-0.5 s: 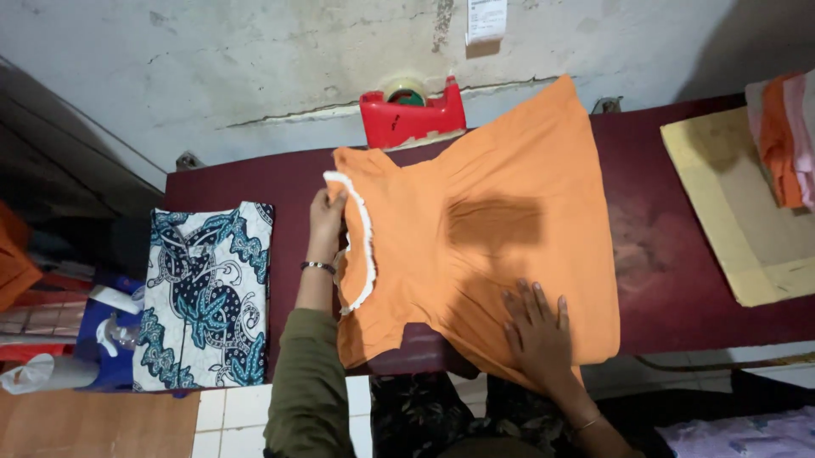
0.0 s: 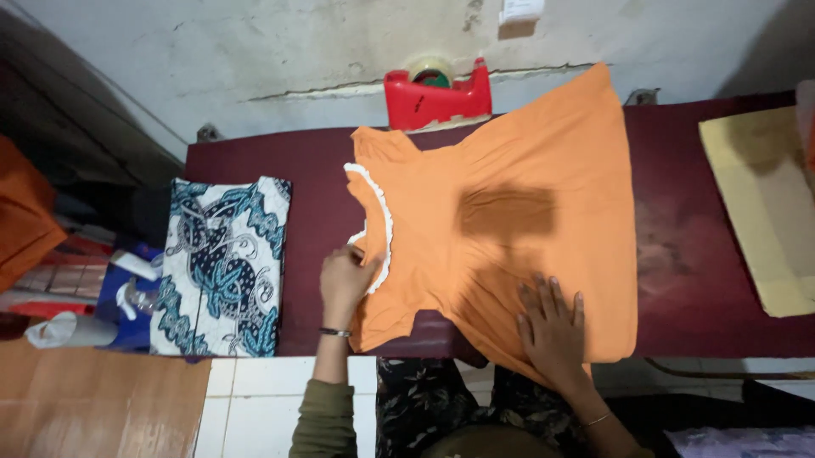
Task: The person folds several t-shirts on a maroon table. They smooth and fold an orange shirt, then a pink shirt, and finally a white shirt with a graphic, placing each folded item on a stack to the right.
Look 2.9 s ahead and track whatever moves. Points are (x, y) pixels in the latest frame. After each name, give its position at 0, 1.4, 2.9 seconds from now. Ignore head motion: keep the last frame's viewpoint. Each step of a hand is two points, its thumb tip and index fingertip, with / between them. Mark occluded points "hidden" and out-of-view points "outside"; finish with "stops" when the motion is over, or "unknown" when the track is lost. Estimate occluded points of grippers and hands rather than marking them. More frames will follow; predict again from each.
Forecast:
orange dress with white collar trim: (497, 235) (491, 246) (469, 210)
left hand: (372, 253)/(355, 254) (359, 321)/(321, 292) (332, 276)/(335, 284)
right hand: (520, 316)/(522, 287) (551, 388)/(551, 373) (566, 169)/(578, 157)

